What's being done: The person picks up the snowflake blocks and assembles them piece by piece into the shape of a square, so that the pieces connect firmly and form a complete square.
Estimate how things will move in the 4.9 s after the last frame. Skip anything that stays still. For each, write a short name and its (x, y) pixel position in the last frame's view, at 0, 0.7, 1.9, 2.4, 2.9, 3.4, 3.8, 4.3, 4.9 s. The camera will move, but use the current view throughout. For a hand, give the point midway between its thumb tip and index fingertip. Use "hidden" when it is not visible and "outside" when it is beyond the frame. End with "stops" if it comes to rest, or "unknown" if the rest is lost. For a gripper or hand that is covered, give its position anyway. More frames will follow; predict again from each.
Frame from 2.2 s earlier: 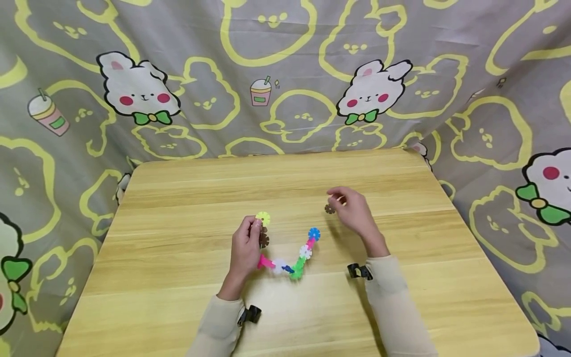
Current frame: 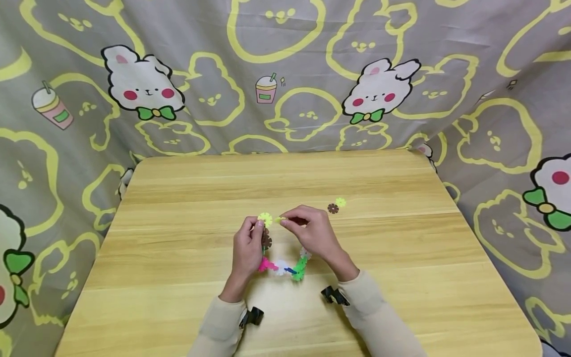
brown snowflake block: (333, 208) (333, 208) (333, 208) (333, 206) (332, 213) (326, 207) (297, 210) (283, 218) (284, 221)
right hand: (281, 222) (279, 225) (287, 215) (333, 206) (332, 215) (325, 209) (297, 209) (282, 218) (282, 219)

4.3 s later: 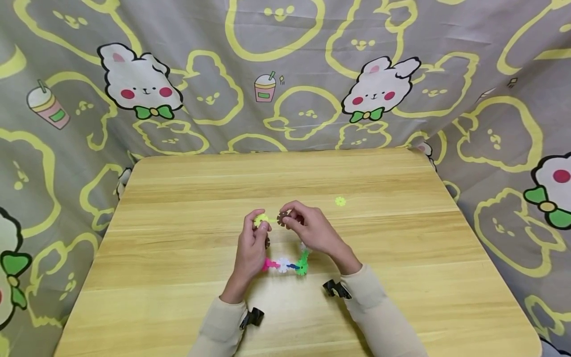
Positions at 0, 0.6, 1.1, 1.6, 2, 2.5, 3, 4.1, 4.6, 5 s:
yellow snowflake block: (341, 201) (341, 201) (341, 201) (340, 201) (339, 202) (340, 203) (342, 209) (294, 214) (287, 219) (286, 223)
left hand: (265, 217) (268, 218) (274, 219) (269, 218) (269, 219) (270, 221) (271, 221) (271, 221) (272, 223) (273, 226)
right hand: (282, 218) (281, 219) (279, 216) (322, 194) (341, 197) (340, 203) (339, 212) (293, 216) (287, 224) (288, 225)

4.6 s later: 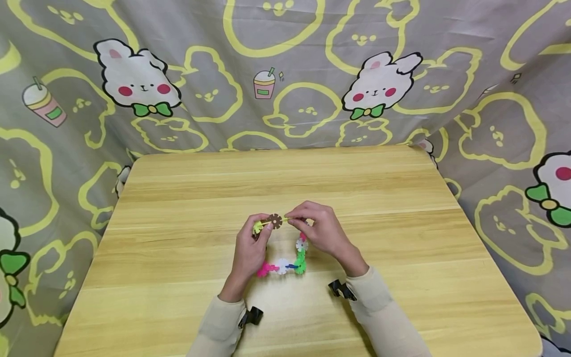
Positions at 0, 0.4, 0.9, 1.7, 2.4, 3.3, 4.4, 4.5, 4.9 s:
left hand: (271, 222) (273, 225) (274, 226) (268, 222) (253, 217) (258, 220) (267, 222) stops
right hand: (287, 222) (287, 224) (287, 225) (304, 209) (301, 217) stops

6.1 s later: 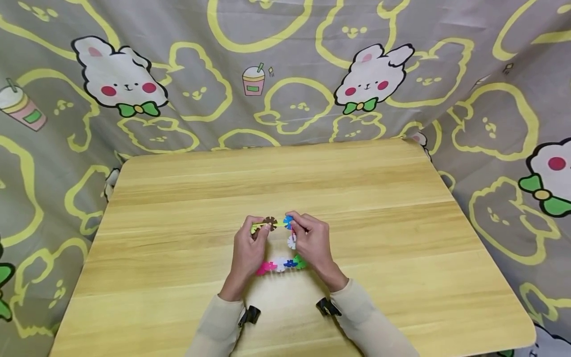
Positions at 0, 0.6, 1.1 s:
multicolored snowflake block assembly: (284, 265) (283, 262) (290, 250)
yellow snowflake block: (261, 226) (264, 221) (272, 207)
brown snowflake block: (269, 223) (272, 219) (283, 207)
yellow snowflake block: (280, 223) (282, 217) (293, 207)
left hand: (269, 225) (270, 217) (263, 215)
right hand: (289, 218) (292, 213) (303, 204)

